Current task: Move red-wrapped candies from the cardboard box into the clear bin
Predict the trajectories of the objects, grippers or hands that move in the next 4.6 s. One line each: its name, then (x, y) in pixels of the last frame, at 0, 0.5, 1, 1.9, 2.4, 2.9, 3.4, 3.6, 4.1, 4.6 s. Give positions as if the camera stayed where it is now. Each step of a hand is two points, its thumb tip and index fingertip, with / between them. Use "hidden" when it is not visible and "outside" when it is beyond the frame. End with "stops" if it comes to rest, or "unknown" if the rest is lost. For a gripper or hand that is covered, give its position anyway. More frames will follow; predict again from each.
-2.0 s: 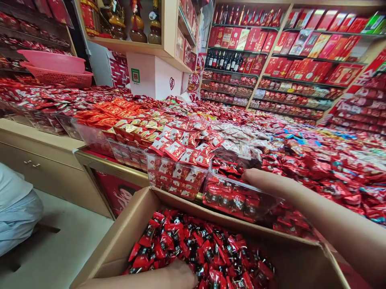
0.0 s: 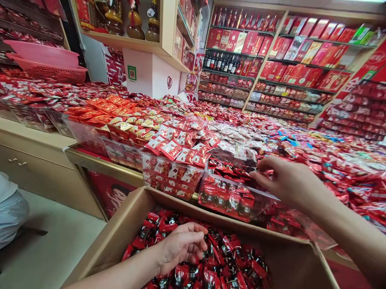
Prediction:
red and black wrapped candy: hidden hidden hidden hidden (213, 251) (212, 253) (197, 239) (199, 238) (229, 168) hidden
left hand: (202, 233)/(204, 233) (206, 257)/(207, 248) outside outside/(197, 274) (211, 259)/(212, 258) (211, 244)/(215, 246) (211, 253)/(206, 242) (210, 253)/(208, 236) (201, 231)/(209, 243) (208, 256)/(212, 259)
right hand: (252, 177)/(257, 174) (249, 189)/(247, 183) (232, 196)/(238, 198) outside/(206, 284) (215, 243)/(215, 251) (218, 236)/(218, 243) (205, 279)/(199, 246) (211, 261)/(201, 245) (233, 173)/(240, 173) (221, 190)/(224, 184)

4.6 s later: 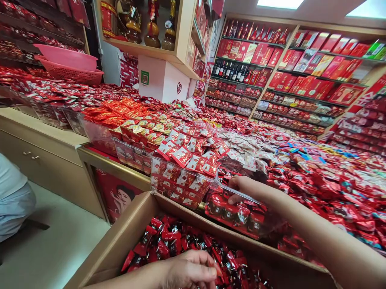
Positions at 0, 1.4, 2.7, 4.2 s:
red and black wrapped candy: hidden hidden (205, 263) (269, 197)
right hand: (231, 201)/(234, 195) (230, 261)/(228, 266) (241, 191)/(238, 196) (278, 200)/(270, 194)

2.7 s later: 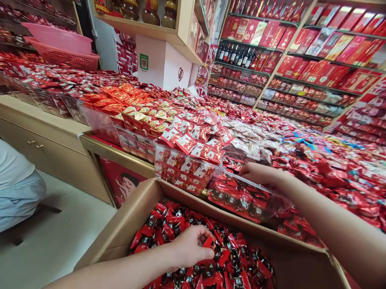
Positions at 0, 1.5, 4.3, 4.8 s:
red and black wrapped candy: (207, 242) (273, 181) hidden hidden
red and black wrapped candy: hidden hidden (202, 258) (215, 239)
left hand: (214, 257)/(213, 243) (216, 230)/(219, 235) (203, 277)/(207, 257) (214, 219)/(224, 238)
right hand: (243, 178)/(239, 183) (282, 185)/(274, 179) (207, 286)/outside (225, 240)/(225, 246)

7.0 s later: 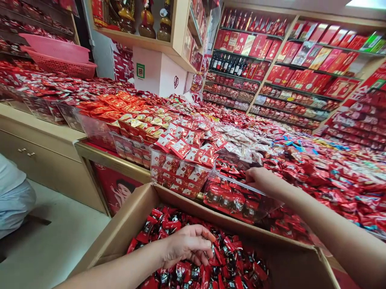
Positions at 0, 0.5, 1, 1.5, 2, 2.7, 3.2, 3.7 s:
red and black wrapped candy: hidden hidden hidden (189, 271) (196, 262) (210, 231) (206, 230) (242, 161)
left hand: (211, 246)/(213, 242) (214, 258)/(216, 251) (210, 265)/(211, 258) (188, 285)/(188, 265) (198, 282)/(197, 262) (216, 246)/(211, 230) (209, 227)/(205, 221) (204, 218)/(206, 228)
right hand: (248, 184)/(250, 187) (251, 189)/(251, 193) (247, 194)/(247, 197) outside/(198, 276) (203, 263)/(199, 267) (214, 238)/(212, 233) (207, 252)/(206, 226) (249, 170)/(248, 166)

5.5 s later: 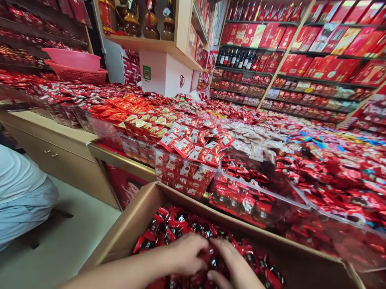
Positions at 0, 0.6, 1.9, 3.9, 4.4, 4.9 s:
red and black wrapped candy: (210, 256) (216, 240) (237, 166) hidden hidden hidden
red and black wrapped candy: hidden hidden hidden hidden (218, 258) (226, 251)
left hand: (209, 263)/(209, 255) (216, 227)/(214, 233) (212, 254)/(216, 251) (204, 287)/(214, 264) (223, 273)/(218, 241) (223, 266)/(221, 234)
right hand: (214, 269)/(209, 247) (223, 245)/(218, 259) (238, 161)/(238, 163) unknown

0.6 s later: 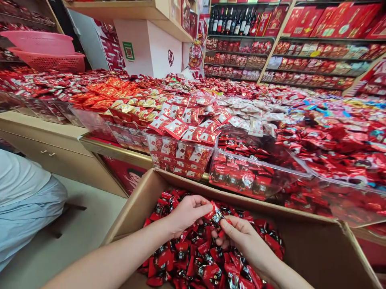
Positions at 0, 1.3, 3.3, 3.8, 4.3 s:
red and black wrapped candy: (215, 217) (234, 145) hidden hidden hidden
red and black wrapped candy: hidden hidden hidden (218, 231) (225, 225)
left hand: (215, 206)/(213, 211) (213, 229)/(216, 226) (207, 256)/(216, 236) (223, 243)/(218, 217) (223, 238)/(220, 211)
right hand: (221, 220)/(218, 233) (235, 140)/(235, 142) unknown

